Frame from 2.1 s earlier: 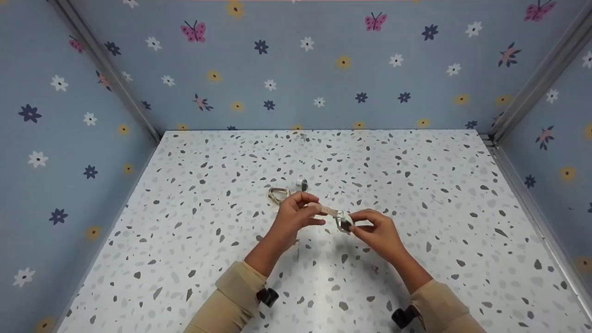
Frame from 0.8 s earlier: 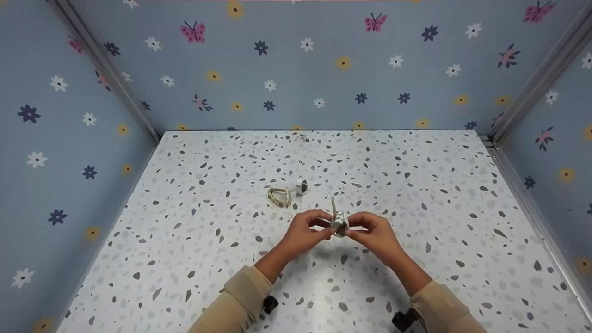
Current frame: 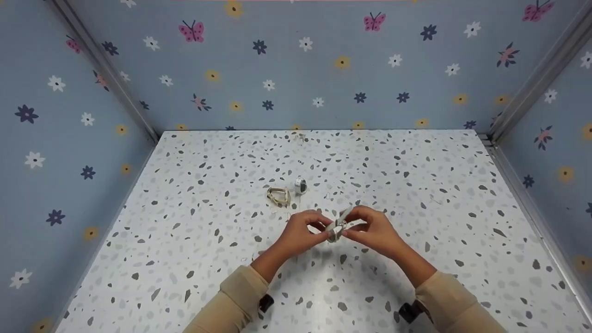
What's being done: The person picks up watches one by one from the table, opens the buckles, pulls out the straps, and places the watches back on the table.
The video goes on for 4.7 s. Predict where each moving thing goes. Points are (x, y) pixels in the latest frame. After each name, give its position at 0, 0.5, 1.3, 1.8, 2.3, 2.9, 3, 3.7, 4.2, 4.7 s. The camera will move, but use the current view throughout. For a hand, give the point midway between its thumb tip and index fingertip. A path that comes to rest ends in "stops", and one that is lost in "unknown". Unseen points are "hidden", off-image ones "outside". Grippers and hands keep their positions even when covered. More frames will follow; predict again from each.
pale green strap watch: (335, 231) (335, 236) (335, 238) (335, 237) (334, 234) (332, 234) (332, 234) (328, 229) (324, 226) (323, 225)
left hand: (327, 225) (328, 232) (327, 233) (326, 233) (322, 230) (317, 228) (317, 228) (314, 224) (312, 218) (314, 215)
right hand: (335, 221) (331, 226) (331, 229) (334, 227) (339, 222) (341, 222) (341, 222) (347, 219) (352, 219) (350, 225)

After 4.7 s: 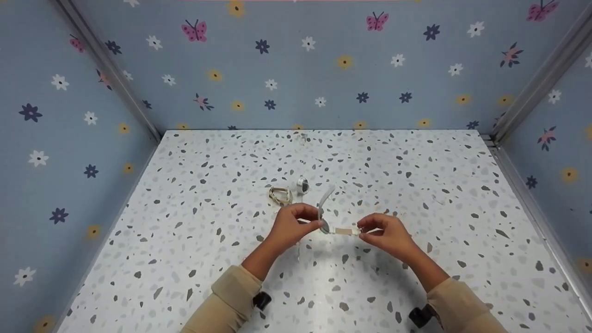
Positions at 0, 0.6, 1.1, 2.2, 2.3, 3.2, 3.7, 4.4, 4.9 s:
pale green strap watch: (325, 225) (328, 223) (334, 224) (342, 227) (344, 226) (365, 210) (370, 200) (372, 194) (374, 193)
left hand: (316, 214) (321, 209) (326, 207) (325, 205) (324, 206) (300, 208) (283, 205) (274, 203) (274, 202)
right hand: (351, 225) (344, 221) (328, 220) (336, 215) (338, 214) (361, 199) (367, 191) (370, 186) (372, 186)

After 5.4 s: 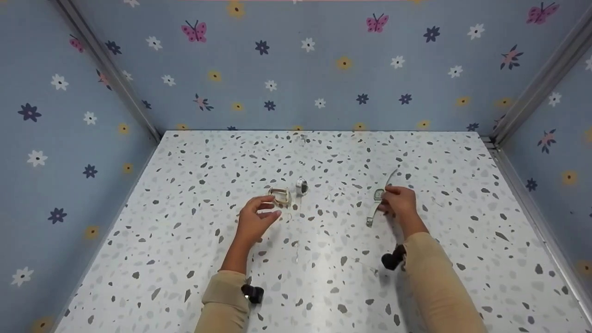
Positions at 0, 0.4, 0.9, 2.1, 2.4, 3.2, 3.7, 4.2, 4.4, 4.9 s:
left hand: (271, 201) (271, 199) (269, 198) (267, 192) (266, 190) (266, 184) (267, 185) (267, 189) stops
right hand: (378, 187) (379, 189) (381, 191) (368, 198) (363, 202) (350, 209) (348, 210) (346, 211) (344, 212) (340, 211)

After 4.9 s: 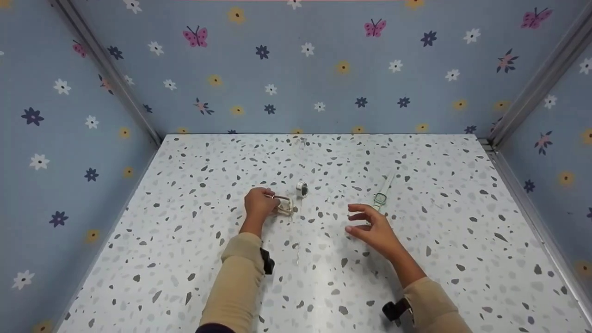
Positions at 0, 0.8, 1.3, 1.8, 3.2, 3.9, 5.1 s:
cream-yellow strap watch: (283, 204) (293, 209) (305, 211) (317, 214) (335, 215) (339, 222) (333, 224)
left hand: (270, 195) (280, 198) (291, 199) (303, 202) (319, 201) (322, 212) (325, 210)

